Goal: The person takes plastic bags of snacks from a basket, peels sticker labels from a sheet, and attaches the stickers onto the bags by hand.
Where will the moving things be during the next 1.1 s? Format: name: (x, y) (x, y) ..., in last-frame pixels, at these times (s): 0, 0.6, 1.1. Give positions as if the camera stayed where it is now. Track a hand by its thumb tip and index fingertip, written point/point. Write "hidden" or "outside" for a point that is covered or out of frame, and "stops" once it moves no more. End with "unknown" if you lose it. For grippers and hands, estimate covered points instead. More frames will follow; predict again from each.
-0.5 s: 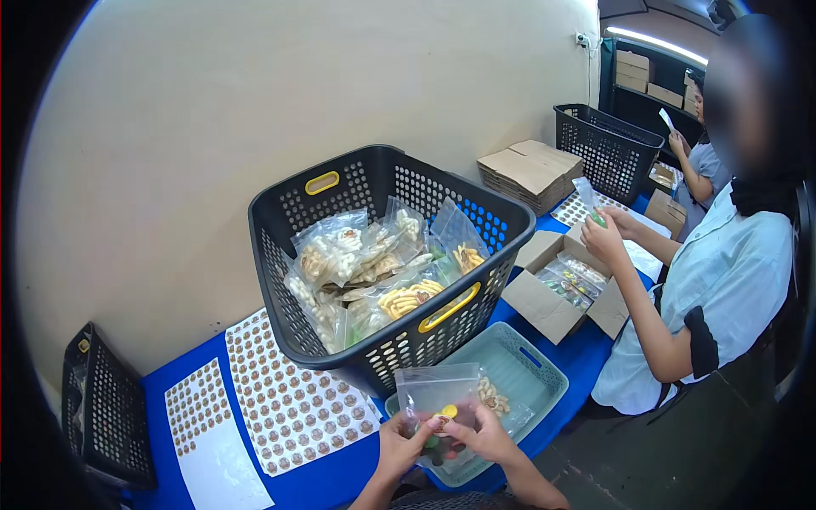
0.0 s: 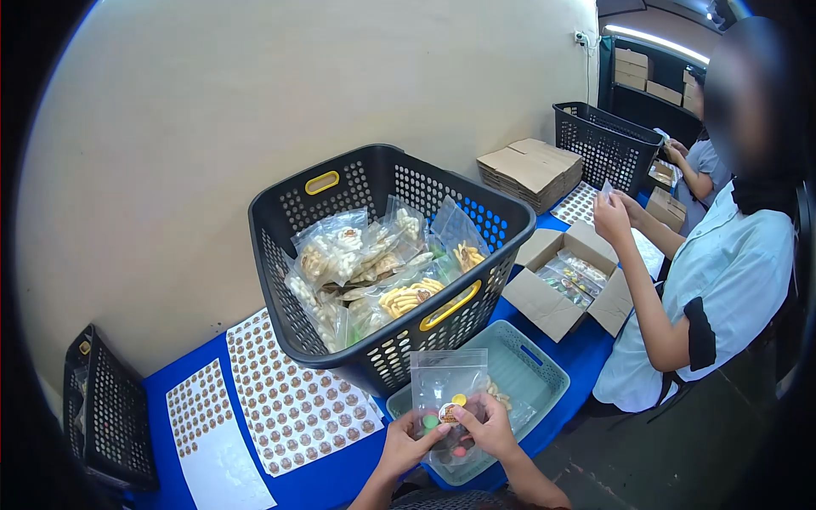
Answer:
clear bag of colorful candies: (450, 408) (450, 397) (519, 399)
left hand: (444, 426)/(438, 417) (449, 426)/(433, 404) (439, 443)/(417, 416)
right hand: (455, 412)/(458, 409) (462, 440)/(465, 407) (512, 427)/(535, 402)

